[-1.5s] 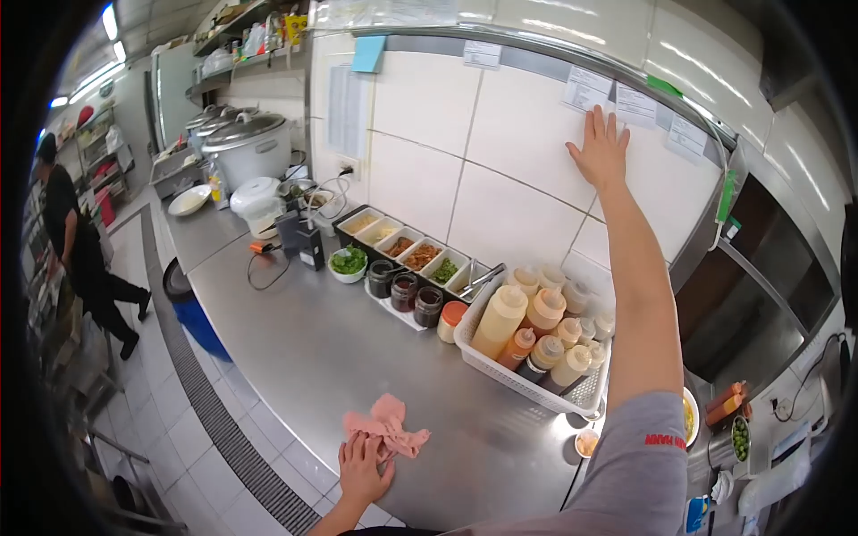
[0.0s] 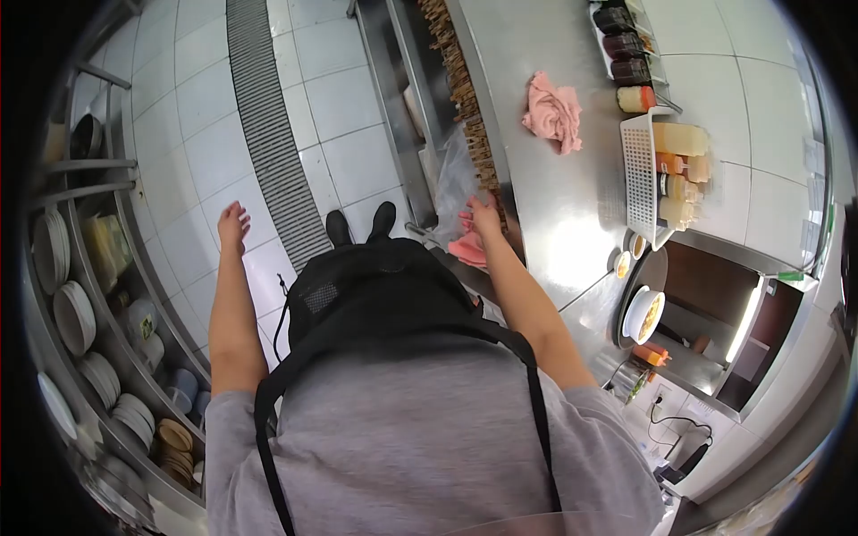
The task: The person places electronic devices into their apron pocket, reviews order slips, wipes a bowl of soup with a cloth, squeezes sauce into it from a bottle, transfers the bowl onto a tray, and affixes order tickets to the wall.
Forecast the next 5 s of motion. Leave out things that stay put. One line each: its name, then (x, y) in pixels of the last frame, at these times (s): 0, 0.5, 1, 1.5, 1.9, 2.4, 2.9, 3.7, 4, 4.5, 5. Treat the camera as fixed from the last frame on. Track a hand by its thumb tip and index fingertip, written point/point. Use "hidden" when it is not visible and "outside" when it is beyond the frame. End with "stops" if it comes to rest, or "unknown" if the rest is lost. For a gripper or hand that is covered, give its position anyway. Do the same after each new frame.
small wooden clothespin: hidden (479, 231) (658, 338) (656, 345) (654, 350) (652, 356) hidden hidden hidden hidden hidden
long white order ticket: (812, 155) (812, 155) (812, 155) (812, 155) (812, 155) (812, 155) (812, 155) (812, 155) (812, 155) (810, 157) (812, 177)
left hand: (237, 203)/(238, 201) (270, 211)/(273, 212) (337, 122)/(337, 127) (345, 203)/(343, 208) (297, 193)/(289, 187) (780, 134)/(799, 124) (800, 211)/(817, 203) (795, 213)/(813, 213) (797, 217)/(814, 215) (800, 178)/(816, 164) (803, 193)/(818, 182)
right hand: (470, 196)/(477, 191) (451, 244)/(448, 244) (657, 347)/(655, 344) (628, 344)/(625, 345) (644, 352)/(649, 352) (605, 271)/(616, 283) (610, 266)/(618, 278) (608, 265)/(616, 277) unknown

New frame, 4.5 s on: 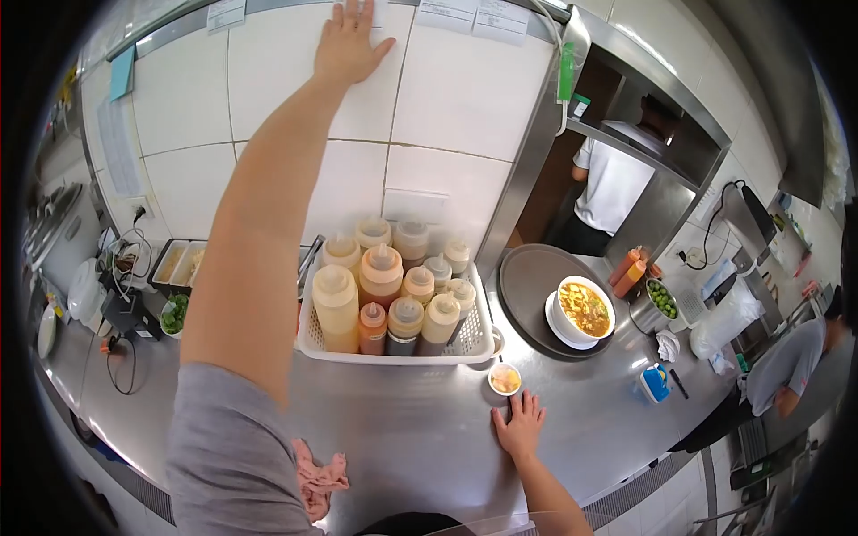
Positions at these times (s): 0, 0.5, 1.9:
short white order ticket: (225, 13) (225, 13) outside
long white order ticket: (357, 11) (387, 9) (390, 5)
left hand: (390, 39)/(362, 0) (415, 37)/outside (368, 22)/outside

